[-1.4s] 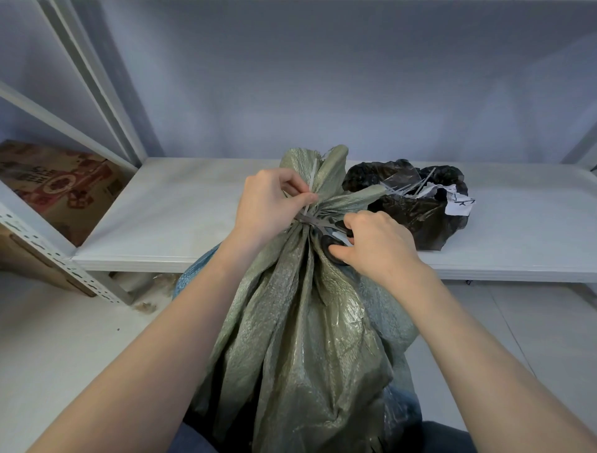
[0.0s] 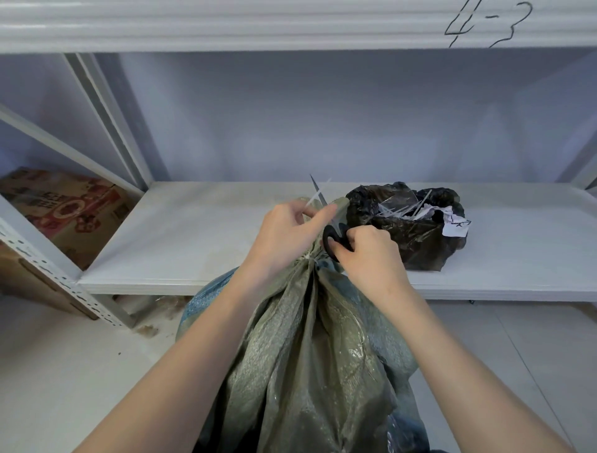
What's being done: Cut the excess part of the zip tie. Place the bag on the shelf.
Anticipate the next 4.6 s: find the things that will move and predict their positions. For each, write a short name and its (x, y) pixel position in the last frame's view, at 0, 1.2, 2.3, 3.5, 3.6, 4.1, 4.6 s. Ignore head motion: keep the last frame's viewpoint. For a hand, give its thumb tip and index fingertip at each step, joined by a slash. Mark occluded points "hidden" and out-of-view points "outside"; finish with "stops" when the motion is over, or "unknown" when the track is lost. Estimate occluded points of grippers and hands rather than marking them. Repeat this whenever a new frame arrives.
black-handled scissors: (329, 220) (211, 233) (235, 256) stops
white zip tie tail: (316, 195) hidden hidden (408, 185) (411, 189) hidden hidden
left hand: (334, 204)/(329, 225) (200, 228)/(197, 245) (224, 235)/(223, 242) (386, 186)/(389, 187) (390, 187)/(392, 190) (394, 192)/(396, 174) (364, 182)/(359, 155)
right hand: (327, 236)/(348, 257) (233, 234)/(226, 216) (245, 234)/(240, 219) (434, 186)/(427, 189) (435, 192)/(429, 189) (433, 207)/(429, 190) (416, 176)/(406, 164)

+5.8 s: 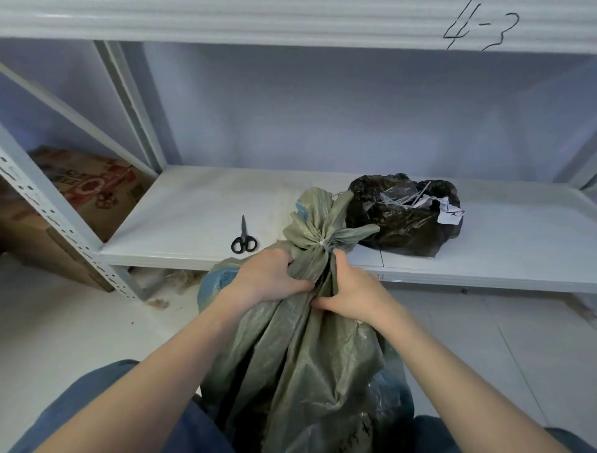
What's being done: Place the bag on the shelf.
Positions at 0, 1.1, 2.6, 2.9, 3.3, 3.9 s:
green woven sack: (303, 360) (312, 347) (360, 123) (517, 11) hidden outside
left hand: (316, 280)/(295, 277) (315, 245)/(311, 207) unknown
right hand: (310, 300)/(330, 251) (331, 328)/(359, 259) unknown

